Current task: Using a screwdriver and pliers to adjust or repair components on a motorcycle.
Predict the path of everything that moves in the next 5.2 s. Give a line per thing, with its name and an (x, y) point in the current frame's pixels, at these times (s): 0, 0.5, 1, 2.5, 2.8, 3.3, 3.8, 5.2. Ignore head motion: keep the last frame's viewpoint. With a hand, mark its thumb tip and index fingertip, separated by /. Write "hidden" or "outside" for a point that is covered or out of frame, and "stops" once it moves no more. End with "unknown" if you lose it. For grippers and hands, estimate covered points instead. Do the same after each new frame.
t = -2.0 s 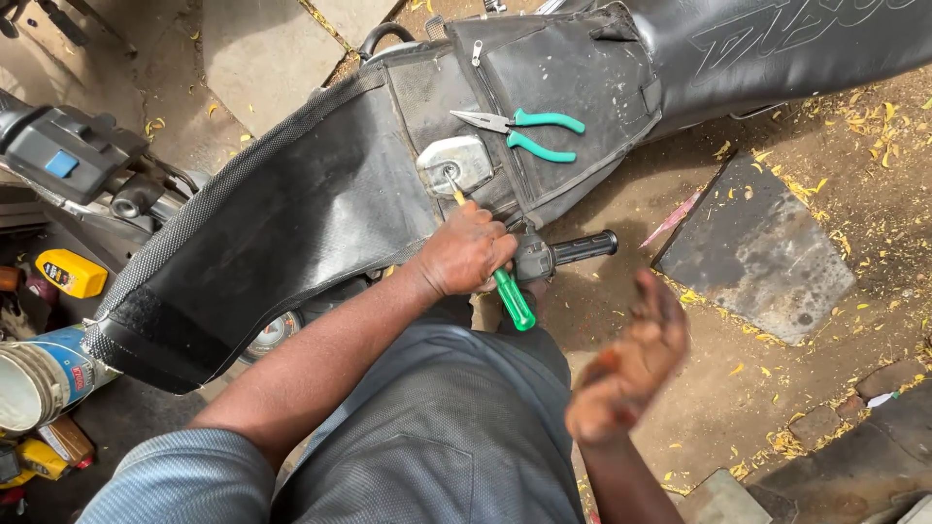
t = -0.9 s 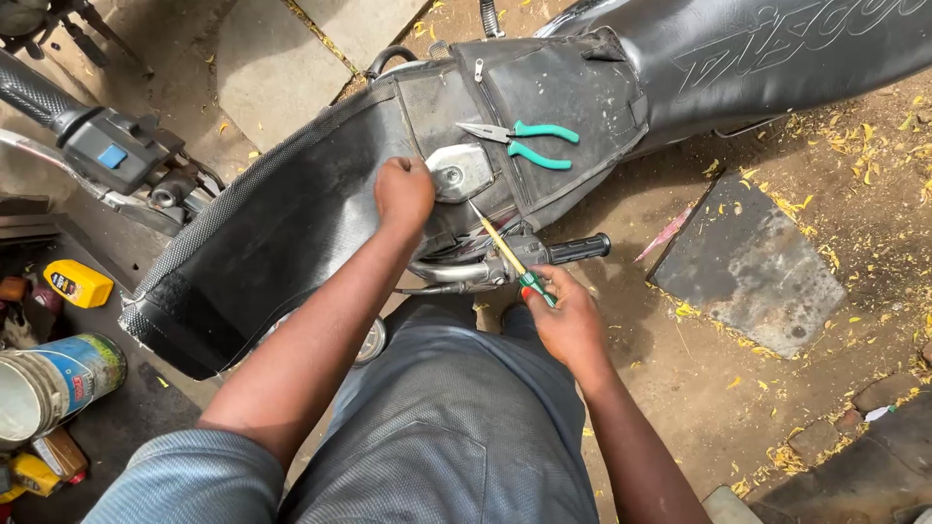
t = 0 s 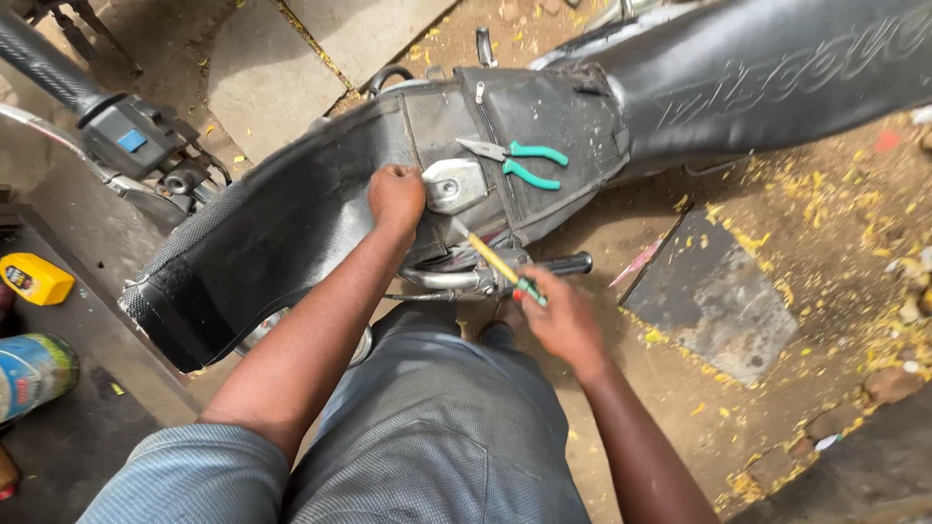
green-handled screwdriver with yellow shaft: (502, 269) (485, 255) (486, 248) (479, 262) (475, 263) (467, 266) (469, 258) (500, 277)
left hand: (415, 173)/(417, 180) (456, 217)/(457, 228) (475, 218)/(483, 231) (472, 215)/(464, 219) (466, 219)/(458, 227) (461, 220)/(450, 228) (464, 211)/(456, 229) (418, 177)/(415, 174)
right hand: (522, 294)/(523, 269) (498, 287)/(497, 254) (496, 281)/(498, 246) (530, 313)/(569, 247) (605, 379)/(629, 291) (484, 323)/(521, 252) (500, 306)/(529, 241) (507, 314)/(512, 287)

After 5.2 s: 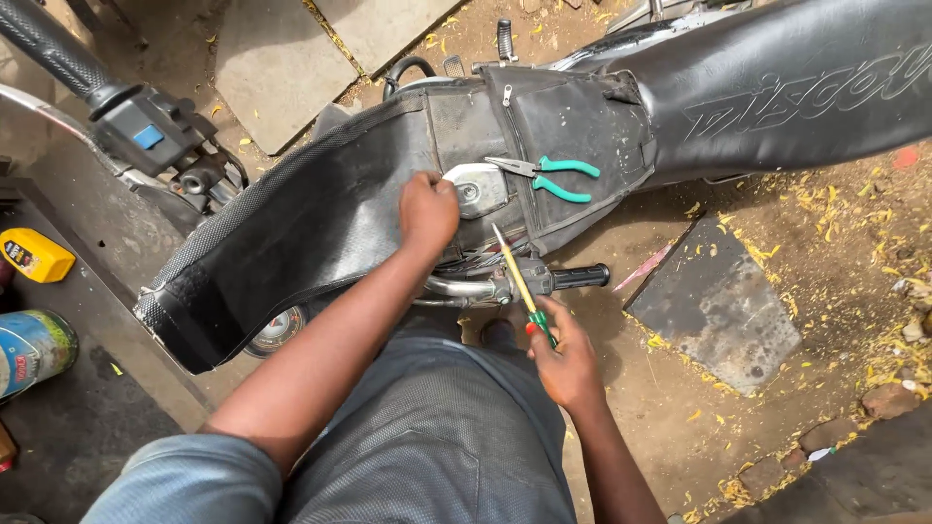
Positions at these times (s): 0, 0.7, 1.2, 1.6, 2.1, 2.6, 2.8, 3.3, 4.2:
green-handled screwdriver with yellow shaft: (523, 288) (515, 268) (489, 227) (483, 218) (485, 221) (492, 227) (496, 227) (491, 222) (462, 200)
left hand: (443, 180)/(439, 175) (438, 173)/(436, 180) (448, 173)/(449, 181) (450, 176)/(453, 181) (448, 179)/(453, 182) (447, 180)/(452, 183) (442, 181)/(449, 183) (477, 205)/(484, 220) (458, 201)/(467, 209)
right hand: (528, 327)/(534, 299) (526, 297)/(535, 260) (494, 248)/(506, 245) (495, 252)/(501, 222) (491, 233)/(495, 218) (497, 234)/(497, 224) (503, 235)/(502, 224) (495, 230)/(491, 224) (468, 233)/(481, 212)

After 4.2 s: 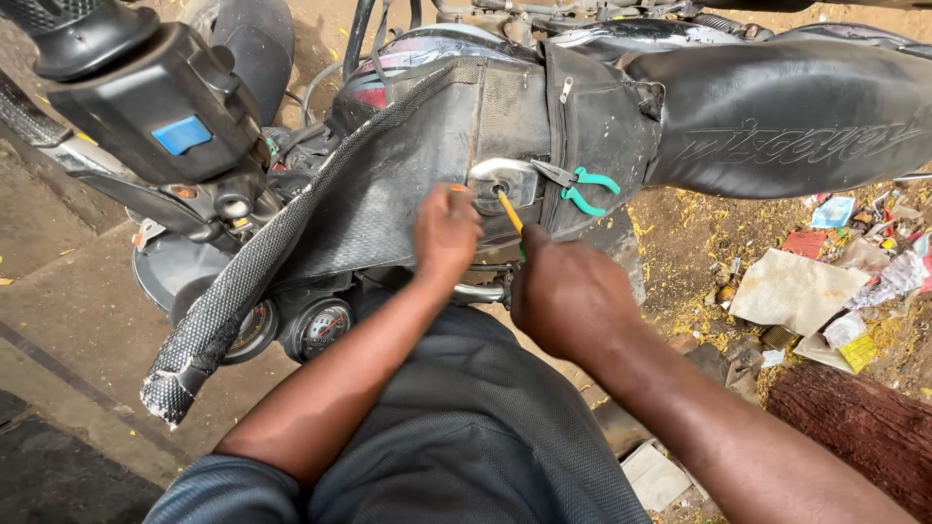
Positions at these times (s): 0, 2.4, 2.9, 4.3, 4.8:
green-handled screwdriver with yellow shaft: (521, 230) (560, 247) (487, 199) (557, 277) (535, 273)
left hand: (471, 196)/(477, 204) (475, 148)/(461, 133) (448, 184)/(451, 175) (490, 235)/(483, 161) (490, 236)/(483, 159)
right hand: (533, 277)/(536, 246) (545, 274)/(547, 258) (493, 243)/(503, 170) (568, 320)/(581, 277) (518, 317)/(540, 280)

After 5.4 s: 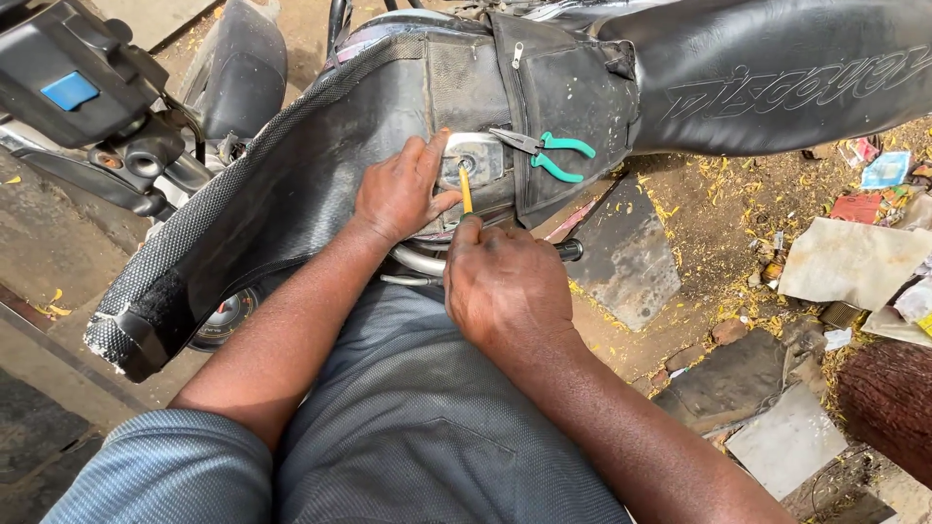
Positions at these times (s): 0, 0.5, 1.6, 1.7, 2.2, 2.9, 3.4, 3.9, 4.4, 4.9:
green-handled screwdriver with yellow shaft: (469, 215) (466, 216) (445, 208) (447, 204) (445, 201) (493, 203) (500, 200) (491, 203) (487, 203) (505, 205)
left hand: (460, 205)/(443, 128) (459, 204)/(440, 129) (463, 215)/(463, 184) (461, 214)/(461, 190) (464, 206)/(460, 185) (459, 201)/(442, 129) stops
right hand: (454, 257)/(477, 245) (452, 259)/(478, 240) (404, 254)/(401, 224) (411, 278)/(401, 239) (402, 270)/(399, 242) (495, 263)/(506, 227) (518, 256)/(515, 205) (505, 259)/(507, 202) (492, 238)/(503, 214) (527, 256)/(527, 203)

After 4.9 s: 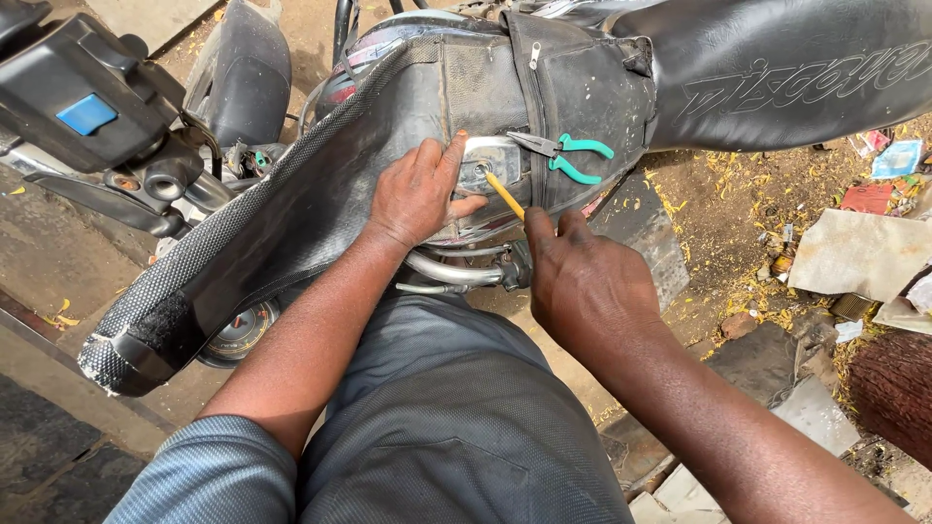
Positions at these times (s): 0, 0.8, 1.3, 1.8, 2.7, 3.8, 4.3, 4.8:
green-handled screwdriver with yellow shaft: (523, 217) (527, 217) (517, 214) (508, 198) (515, 224) (499, 219) (496, 214) (479, 223)
left hand: (481, 211)/(460, 134) (482, 213)/(458, 138) (482, 213)/(459, 134) (482, 210)/(460, 133) (483, 209)/(462, 136) (482, 207)/(460, 134) (507, 247)/(512, 206) (499, 223)/(493, 207)
right hand: (547, 269)/(546, 215) (547, 264)/(544, 214) (528, 273)/(533, 215) (518, 242)/(524, 214) (519, 276)/(530, 231) (499, 266)/(506, 226) (502, 287)/(513, 242) (401, 319)/(410, 261)

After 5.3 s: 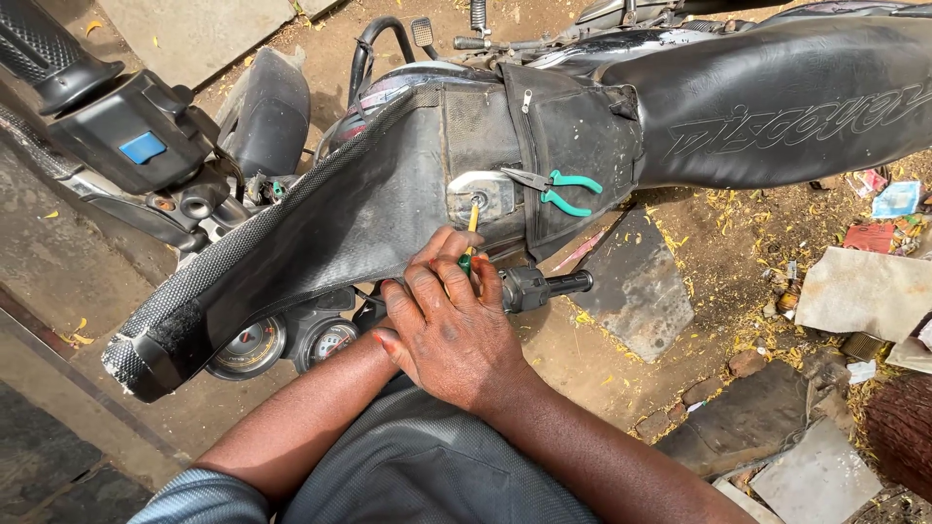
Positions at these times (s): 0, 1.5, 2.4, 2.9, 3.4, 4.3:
green-handled screwdriver with yellow shaft: (469, 247) (466, 250) (484, 265) (485, 274) (478, 270) (465, 254)
left hand: (478, 251)/(473, 234) (466, 290)/(463, 266) (483, 293)/(495, 259) (476, 279)/(479, 230) (481, 240)/(478, 214) (468, 229)/(473, 234)
right hand: (380, 341)/(391, 280) (340, 348)/(359, 223) (474, 335)/(488, 294) (483, 327)/(494, 285) (470, 320)/(483, 275) (328, 381)/(338, 260)

